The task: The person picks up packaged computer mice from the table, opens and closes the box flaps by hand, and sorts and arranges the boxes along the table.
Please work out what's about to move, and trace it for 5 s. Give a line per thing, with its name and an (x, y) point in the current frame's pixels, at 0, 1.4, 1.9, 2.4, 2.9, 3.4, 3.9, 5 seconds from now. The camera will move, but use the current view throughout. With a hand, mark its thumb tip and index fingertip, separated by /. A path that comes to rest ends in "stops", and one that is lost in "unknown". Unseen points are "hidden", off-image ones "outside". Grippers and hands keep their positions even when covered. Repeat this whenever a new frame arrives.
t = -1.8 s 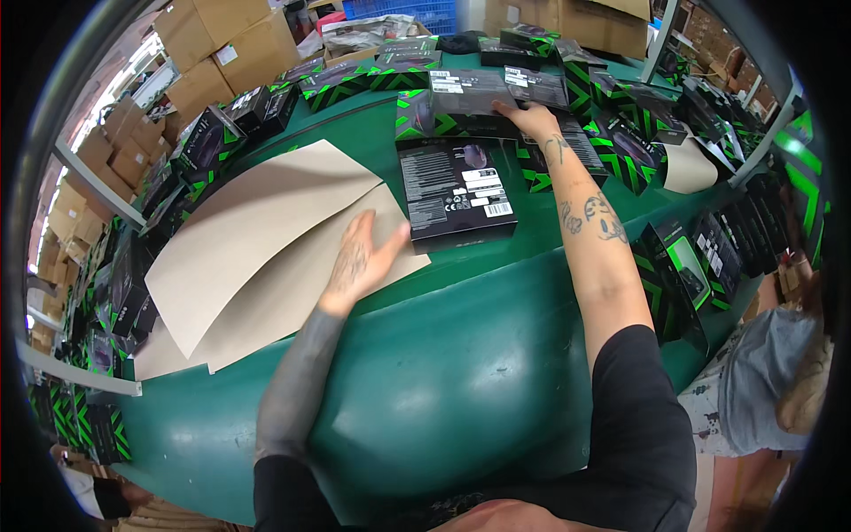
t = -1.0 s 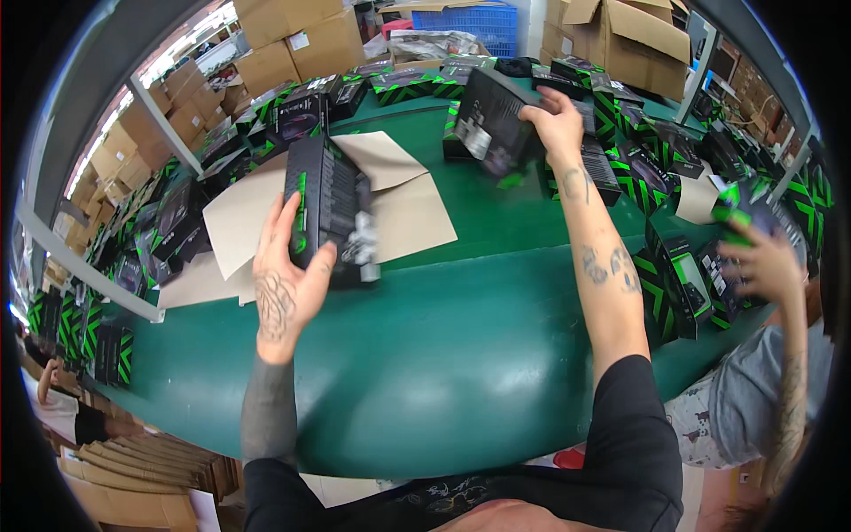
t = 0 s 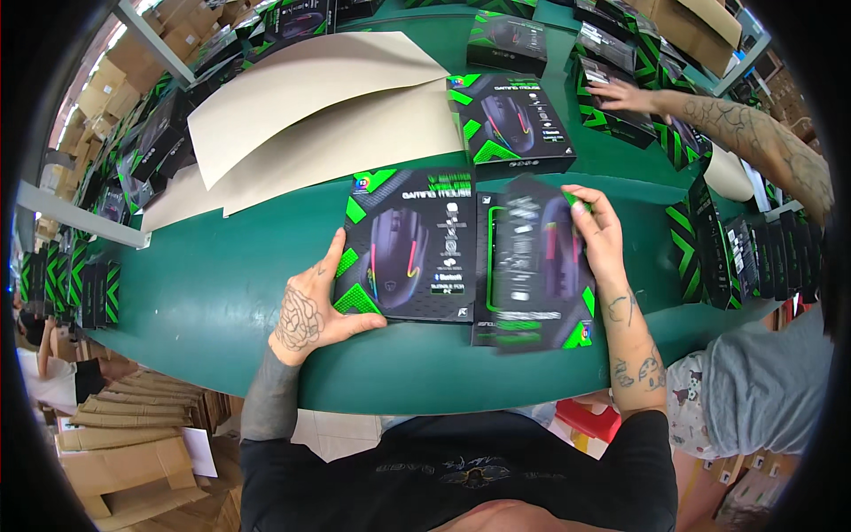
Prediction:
black and green mouse box: (408, 246) (371, 289) (329, 269) (275, 124) stops
black and green mouse box: (535, 266) (532, 276) (488, 244) (382, 40) stops
black and green mouse box: (512, 122) (512, 122) (512, 122) (491, 131) (404, 97) (400, 96) (374, 94) (374, 94)
black and green mouse box: (507, 43) (507, 43) (507, 43) (507, 43) (507, 43) (448, 23) (523, 176) (504, 244)
left hand: (387, 323)/(340, 226) (344, 340)/(341, 282) (323, 329)/(304, 291) (368, 212)/(361, 163) (413, 155)/(410, 107) (407, 147)/(400, 101) (432, 125)/(414, 95) (513, 166)/(474, 122)
right hand: (575, 205)/(571, 194) (562, 305)/(585, 216) (529, 322)/(533, 280) (516, 138)/(551, 112) (522, 55)/(529, 64) (442, 36)/(460, 27) (549, 182)/(558, 163) (530, 313)/(571, 233)

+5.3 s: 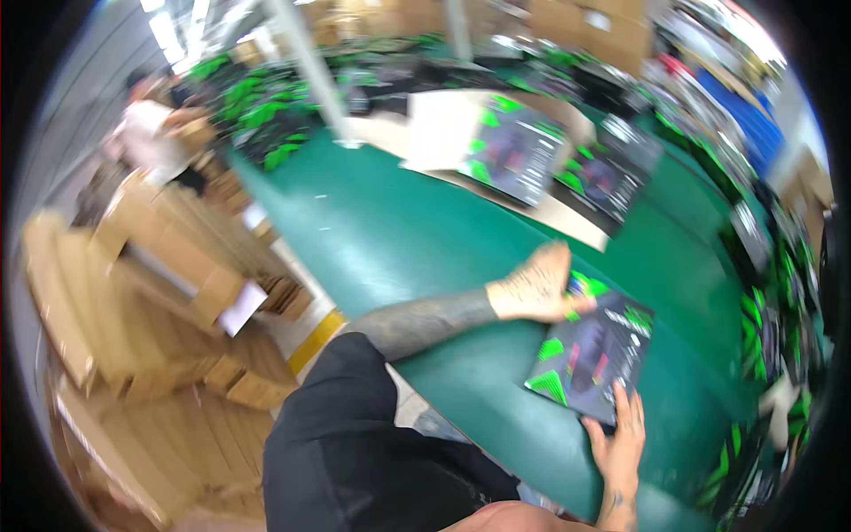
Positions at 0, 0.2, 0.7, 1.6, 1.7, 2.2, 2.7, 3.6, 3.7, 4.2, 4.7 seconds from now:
black and green mouse box: (592, 348) (599, 336) (552, 147) (550, 112) stops
black and green mouse box: (747, 239) (747, 239) (747, 239) (747, 239) (747, 239) (747, 239) (724, 211) (555, 282) (565, 289) (551, 312) (559, 332)
black and green mouse box: (780, 261) (780, 261) (780, 261) (780, 261) (780, 261) (768, 251) (758, 244) (655, 370) (627, 397) (619, 405) (628, 393)
left hand: (588, 304)/(567, 259) (575, 350)/(577, 284) (522, 127)/(528, 108) (586, 225)/(604, 193) (597, 287)/(614, 258) (666, 264)/(662, 231) (710, 205)/(691, 199) (561, 368)/(578, 351) (576, 324)/(586, 294) (577, 295)/(576, 241) (589, 311)/(596, 269)
right hand: (586, 425)/(619, 384) (589, 410)/(621, 373) (595, 388)/(626, 357) (599, 388)/(620, 366) (624, 369)/(650, 346) (737, 255)/(759, 271) (733, 248)/(755, 269) (700, 369)/(698, 358) (680, 391)/(701, 365) (655, 375)/(674, 347) (666, 363)/(687, 347)

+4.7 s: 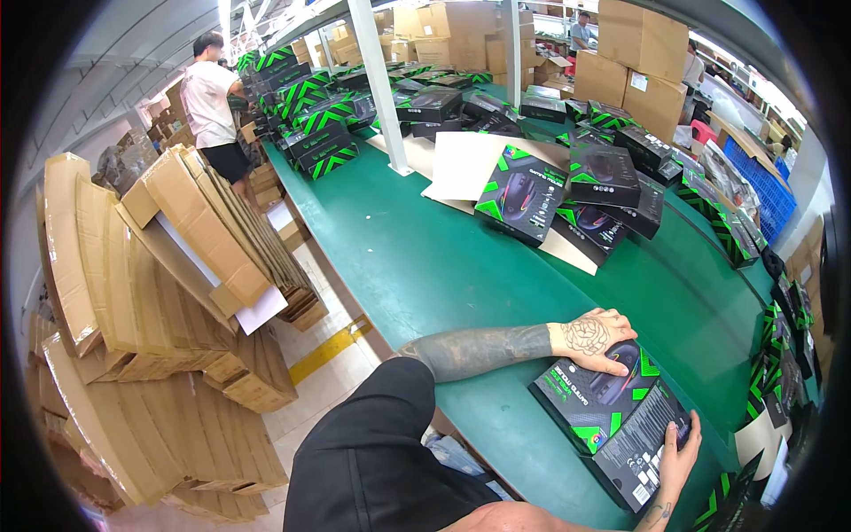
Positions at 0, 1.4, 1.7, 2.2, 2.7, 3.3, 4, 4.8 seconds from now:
black and green mouse box: (594, 390) (588, 381) (582, 353) (598, 333) (600, 336) (585, 321) (587, 335) (557, 312)
black and green mouse box: (642, 450) (645, 442) (651, 450) (647, 434) (634, 443) (689, 470) (660, 414) (653, 436)
left hand: (622, 374)/(632, 337) (630, 373)/(636, 381) (580, 289)/(578, 278) (561, 305)/(559, 307) (570, 312)/(572, 307) (533, 284)/(534, 277) (532, 317)/(535, 306) (492, 340)/(509, 315)
right hand: (677, 426)/(696, 414) (671, 427)/(683, 423) (673, 431)/(688, 425) (653, 448)/(686, 419) (581, 468)/(605, 436) (680, 525)/(701, 514) (680, 426)/(715, 402) (605, 396)/(638, 356)

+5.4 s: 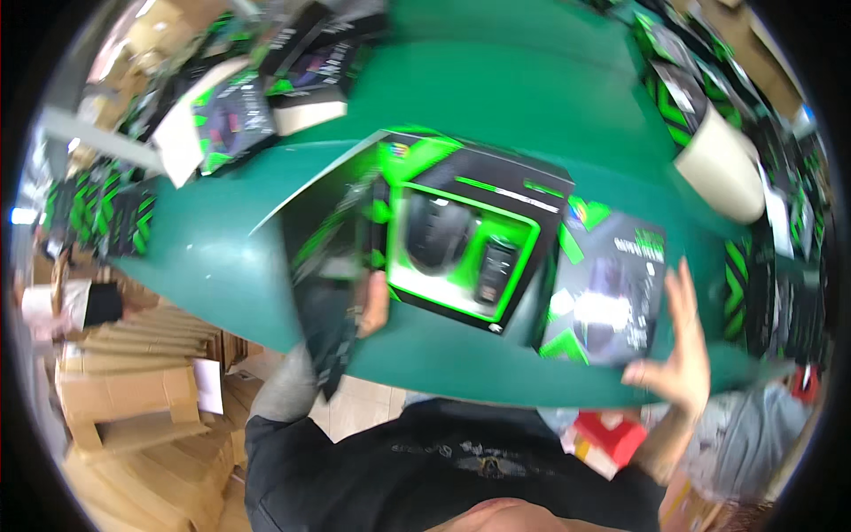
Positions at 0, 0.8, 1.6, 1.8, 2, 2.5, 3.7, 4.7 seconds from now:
black and green mouse box: (293, 36) (293, 36) (319, 9) (308, 13) (275, 14) (275, 14) (275, 14) hidden
black and green mouse box: (465, 233) (454, 26) (454, 26) (454, 26) (454, 26) (454, 26) (454, 26) hidden
black and green mouse box: (605, 286) (550, 43) stops
curled brown paper sheet: (721, 166) (721, 166) (721, 166) (721, 166) (721, 166) (721, 166) (726, 130) (387, 21)
left hand: (381, 279)/(374, 238) (312, 78)/(262, 65) (274, 24)/(278, 27) (285, 50)/(280, 53) (307, 52)/(279, 43) (367, 116)/(344, 95) (384, 111)/(378, 105) (374, 116)/(365, 105)
right hand: (629, 368)/(676, 271) (615, 177)/(630, 149) (616, 210)/(625, 190) (601, 203)/(609, 183) (593, 198)/(600, 177) (596, 206)/(604, 184) (750, 161)/(753, 157) (438, 157)/(439, 132)

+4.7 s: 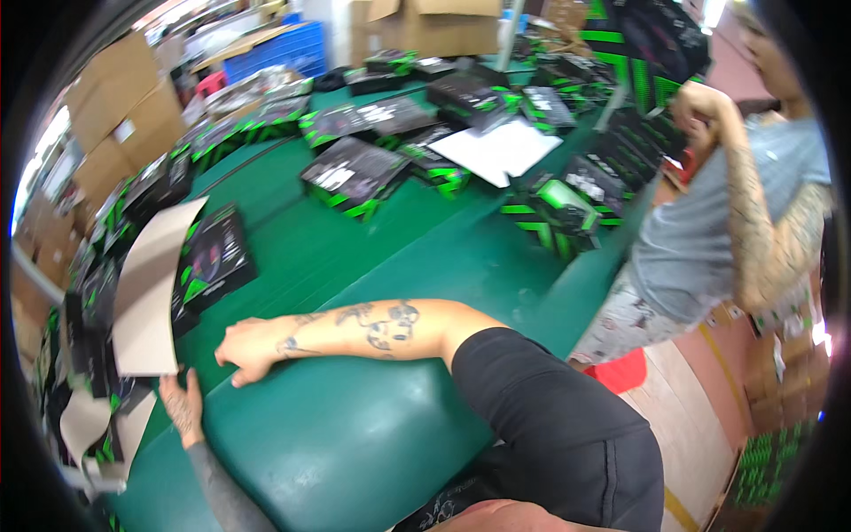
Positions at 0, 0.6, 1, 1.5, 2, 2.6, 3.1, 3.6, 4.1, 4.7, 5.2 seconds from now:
black and green mouse box: (354, 177) (354, 177) (360, 176) (356, 167) (338, 355) (349, 375) (346, 368) (378, 378) (370, 385) (205, 320) (183, 285)
black and green mouse box: (433, 162) (433, 162) (426, 165) (431, 155) (438, 271) (444, 312) (470, 307) (500, 302) (476, 317) (323, 236) (242, 211)
left hand: (190, 370)/(180, 364) (315, 275)/(277, 256) (351, 191)/(324, 192) (345, 183)/(305, 171) (386, 401)/(374, 363) (369, 442)/(291, 378) (404, 442)/(339, 387) (485, 404)/(485, 356) (413, 446)/(465, 449) (243, 410)/(178, 362) (280, 374)/(260, 345)
right hand: (240, 377)/(229, 357) (452, 263)/(456, 227) (447, 165)/(462, 161) (449, 163)/(469, 148) (481, 247)/(467, 228) (430, 278)/(426, 250) unknown

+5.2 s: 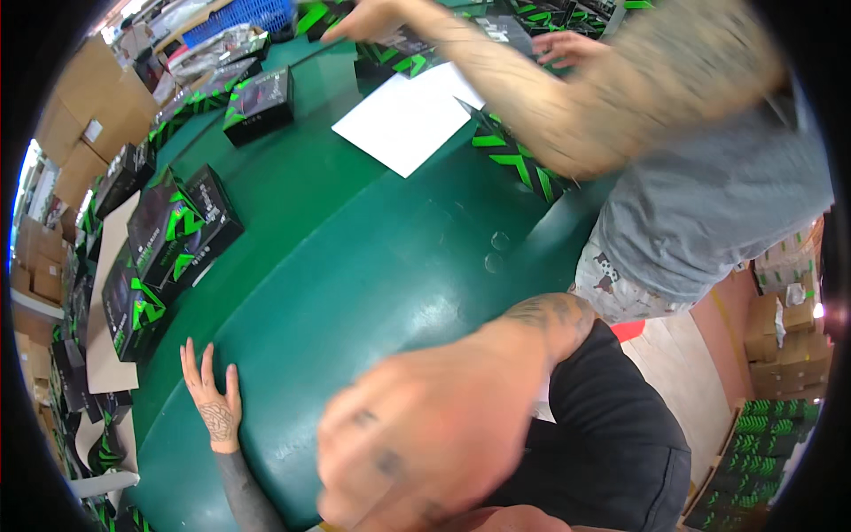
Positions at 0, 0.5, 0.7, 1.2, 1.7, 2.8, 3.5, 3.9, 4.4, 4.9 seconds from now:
black and green mouse box: (516, 157) (516, 157) (529, 141) (385, 261) (396, 251) (396, 251) (313, 317) (282, 385) (294, 376) (253, 407)
black and green mouse box: hidden (587, 116) (587, 116) (587, 116) (587, 116) (456, 153) (437, 313) (362, 366) stops
black and green mouse box: hidden hidden hidden hidden (575, 99) (575, 99) (430, 217) (366, 273) (484, 240) (393, 285)
left hand: (226, 367)/(203, 345) (228, 366)/(209, 346) (229, 362)/(211, 342) (410, 296)/(395, 245) (292, 358)/(269, 327) (243, 382)/(224, 361) (332, 406)/(284, 365) (323, 456)/(273, 427) (381, 422)/(357, 378) (331, 448)/(299, 408)
right hand: (386, 517)/(345, 517) (560, 177)/(595, 150) (540, 169)/(542, 164) (497, 204)/(508, 159) (500, 220)/(505, 188) (542, 170)/(519, 172) (486, 260)/(463, 244) (474, 217)/(447, 224) (531, 251)/(535, 213) (444, 282)/(450, 226)

